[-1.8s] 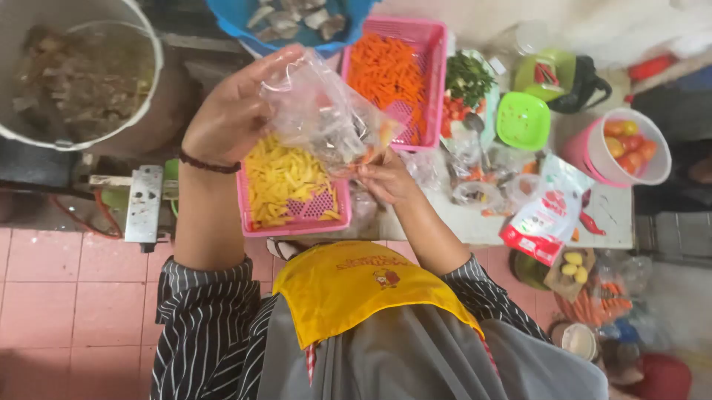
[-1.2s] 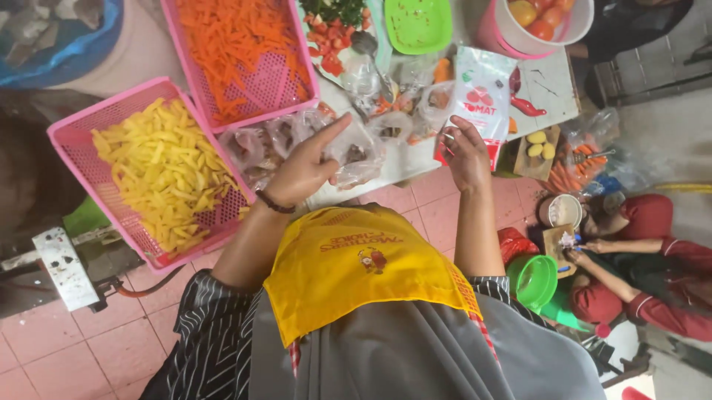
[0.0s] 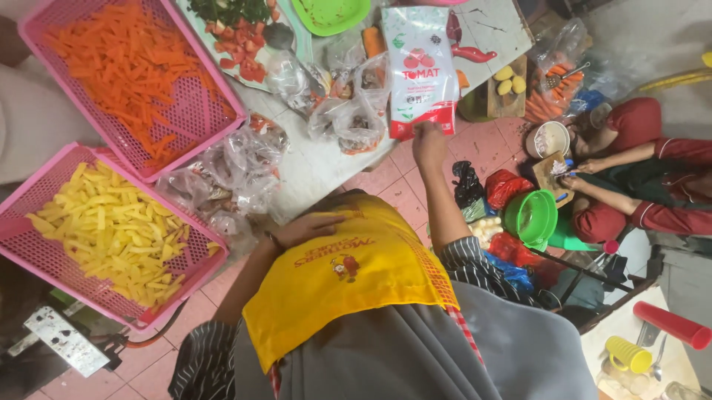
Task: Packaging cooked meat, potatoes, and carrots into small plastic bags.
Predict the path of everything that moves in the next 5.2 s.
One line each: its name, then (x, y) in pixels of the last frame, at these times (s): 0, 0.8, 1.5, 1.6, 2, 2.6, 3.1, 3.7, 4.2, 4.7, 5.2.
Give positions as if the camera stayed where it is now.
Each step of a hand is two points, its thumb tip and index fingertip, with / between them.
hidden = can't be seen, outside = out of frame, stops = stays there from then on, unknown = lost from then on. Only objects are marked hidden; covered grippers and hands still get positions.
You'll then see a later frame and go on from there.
small clear plastic bag: hidden (371, 120) (202, 190) (202, 190) (191, 216) (127, 285) outside outside (44, 362) (44, 353) outside
white and red Tomat bag packet: (419, 72) (400, 80) (391, 117) stops
metal tongs: hidden hidden hidden hidden hidden hidden hidden outside (118, 198) (49, 261) outside
left hand: (337, 236)/(348, 222) (292, 228)/(298, 205) (231, 216)/(216, 224) (210, 220)/(185, 219) (161, 245)/(167, 242) (140, 306)/(90, 299) outside outside (65, 380)/(14, 386) (54, 382)/(1, 380) outside
right hand: (419, 128)/(418, 125) (394, 104)/(395, 115) (247, 224)/(224, 189) (256, 189)/(245, 173) (225, 193)/(211, 194) (158, 282)/(131, 262) outside outside (161, 200)/(167, 189) (107, 258)/(75, 239) outside

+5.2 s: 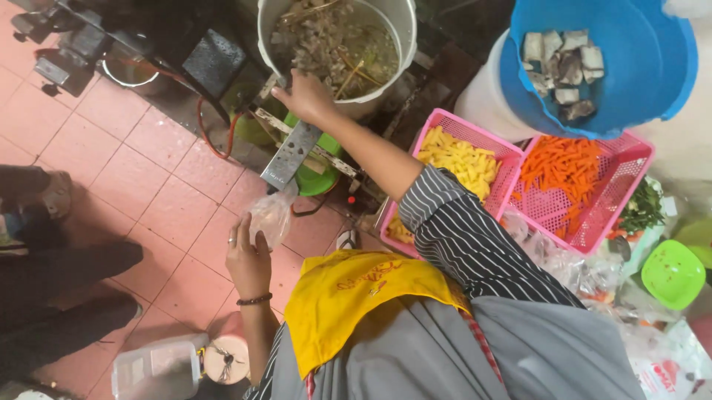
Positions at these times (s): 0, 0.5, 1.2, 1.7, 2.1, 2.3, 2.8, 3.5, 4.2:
small clear plastic bag: (271, 216) (325, 184) (416, 191) (424, 192) (437, 198) (440, 205) (444, 205) (434, 198) (422, 204)
metal serving spoon: hidden hidden (614, 260) (627, 246) (605, 238) (591, 238) (583, 224) (512, 165) (519, 165)
left hand: (258, 230)/(248, 212) (306, 192)/(313, 168) (391, 193)/(409, 164) (401, 197)/(415, 170) (416, 194)/(429, 177) (420, 201)/(435, 189) (429, 201)/(448, 176) (407, 205)/(425, 172) (407, 203)/(415, 180)
right hand: (273, 94)/(292, 79) (324, 186)/(320, 133) (592, 292)/(607, 285) (616, 272)/(623, 270) (597, 263)/(600, 261) (582, 263)/(583, 261) (579, 267)/(579, 262) (514, 177)/(514, 178) (523, 200)/(517, 198)

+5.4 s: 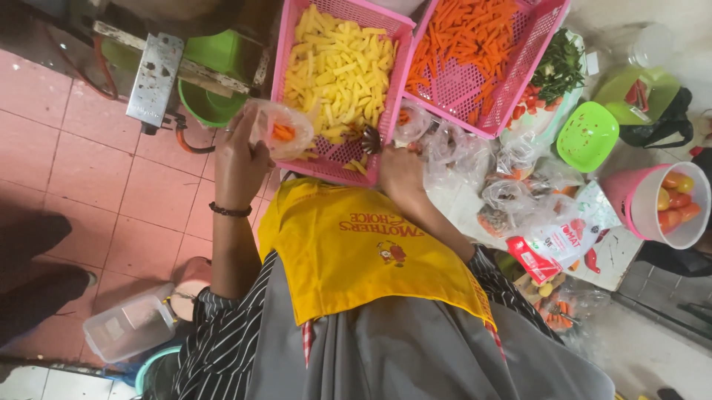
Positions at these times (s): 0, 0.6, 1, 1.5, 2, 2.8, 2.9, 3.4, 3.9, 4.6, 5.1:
small clear plastic bag: (283, 129) (273, 115) (267, 112) (263, 113) (266, 116) (298, 127) (298, 127) (291, 130) (281, 126) (278, 125) (209, 130)
metal serving spoon: (373, 142) (342, 130) (337, 128) (333, 129) (335, 125) (320, 141) (315, 133) (309, 125) (299, 118) (322, 102) (327, 84)
left hand: (254, 145)/(254, 105) (246, 119)/(250, 82) (245, 116)/(252, 79) (242, 116)/(249, 79) (245, 121)/(251, 84) (284, 140)/(280, 102) (283, 144)/(280, 104) (273, 144)/(269, 99) (263, 135)/(263, 89) (254, 133)/(257, 95) (187, 155)/(179, 100)
right hand: (389, 159)/(390, 158) (362, 152)/(360, 146) (359, 167)/(359, 160) (361, 172)/(358, 166) (372, 162)/(367, 156) (364, 158)/(357, 147) (357, 160)/(351, 148) (363, 162)/(358, 148) (353, 160)/(349, 147) (365, 149)/(359, 141) (360, 133)/(358, 111)

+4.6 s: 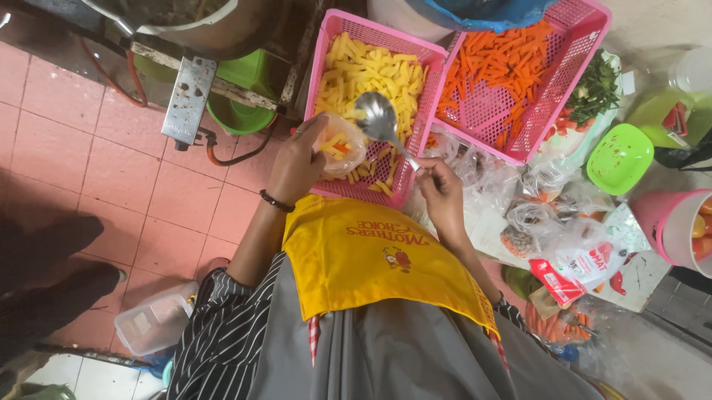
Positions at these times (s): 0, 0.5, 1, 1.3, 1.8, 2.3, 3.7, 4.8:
small clear plastic bag: (340, 147) (295, 155) (227, 193) (204, 201) (206, 184) (198, 175) (198, 195) (207, 193)
metal tongs: hidden hidden (164, 70) (216, 6) (219, 12) outside outside outside
metal serving spoon: (387, 128) (385, 107) (405, 132) stops
left hand: (317, 154)/(323, 118) (270, 177)/(275, 128) (211, 209)/(195, 172) (194, 216)/(177, 182) (196, 201)/(177, 168) (186, 191)/(162, 157) (190, 208)/(170, 175) (201, 211)/(179, 177)
right hand: (418, 172)/(412, 164) (407, 153)/(407, 132) (173, 95)/(156, 56) (229, 37)/(225, 21) (262, 29)/(261, 9) (293, 8)/(296, 3) outside outside

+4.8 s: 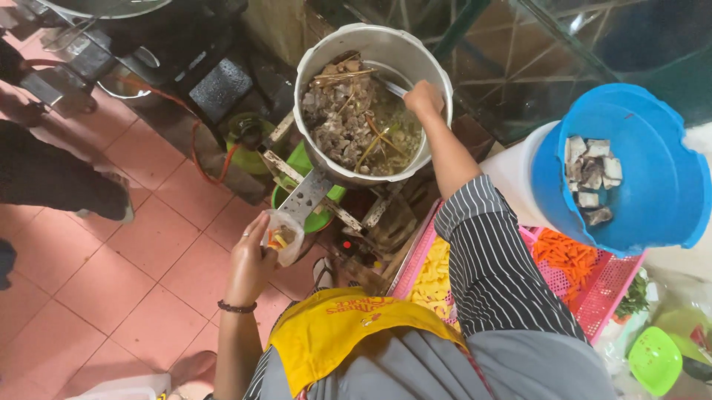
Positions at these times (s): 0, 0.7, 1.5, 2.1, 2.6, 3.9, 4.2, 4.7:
small clear plastic bag: (283, 237) (273, 238) (296, 171) (280, 181) (273, 192) (458, 368) (492, 375) (476, 381)
metal tongs: (392, 84) (410, 88) (357, 151) (381, 144) (299, 97) hidden hidden hidden
left hand: (270, 249)/(268, 215) (259, 252)/(253, 220) (282, 186)/(280, 150) (266, 197)/(267, 157) (248, 213)/(252, 174) (456, 363)/(476, 368) (467, 370)/(484, 369) (463, 355)/(480, 351)
right hand: (405, 94)/(416, 94) (437, 104)/(441, 104) (406, 167)/(407, 164) (406, 163)/(411, 152) (279, 113)/(310, 99) outside outside outside

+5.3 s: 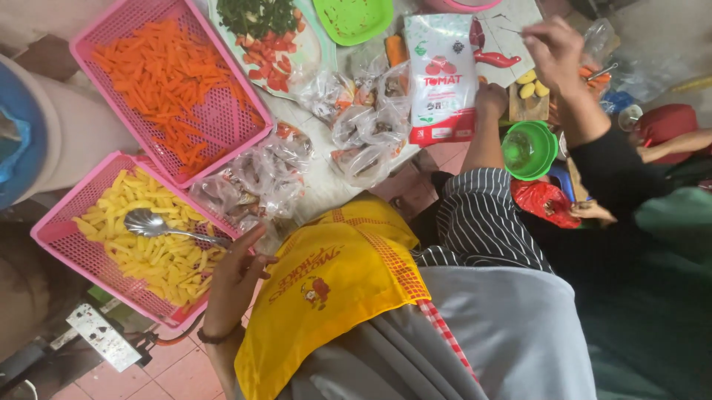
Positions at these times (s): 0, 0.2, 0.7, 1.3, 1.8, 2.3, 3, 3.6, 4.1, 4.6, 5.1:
small clear plastic bag: hidden hidden hidden hidden (437, 68) (233, 235) (231, 235) (275, 186) (170, 204) (196, 234) (176, 279)
white and red Tomat bag packet: (441, 80) (441, 82) (440, 89) (454, 97) (445, 109) (430, 96) stops
left hand: (262, 260)/(261, 230) (265, 257)/(261, 227) (266, 251)/(263, 219) (258, 255)/(253, 225) (259, 255)/(258, 224) (253, 242)/(246, 227) (209, 249)/(211, 243) (254, 253)/(245, 235) (192, 232)/(185, 250) (155, 250)/(177, 247) (128, 299)/(143, 288)
right hand: (528, 37)/(527, 33) (436, 17)/(430, 8) (483, 78)/(490, 76) (432, 46)/(438, 37) (448, 84)/(447, 82) (253, 238)/(240, 234) (227, 225)/(230, 220) (298, 114)/(300, 123) (226, 267)/(214, 225) (261, 221)/(266, 226) (210, 265)/(194, 261)

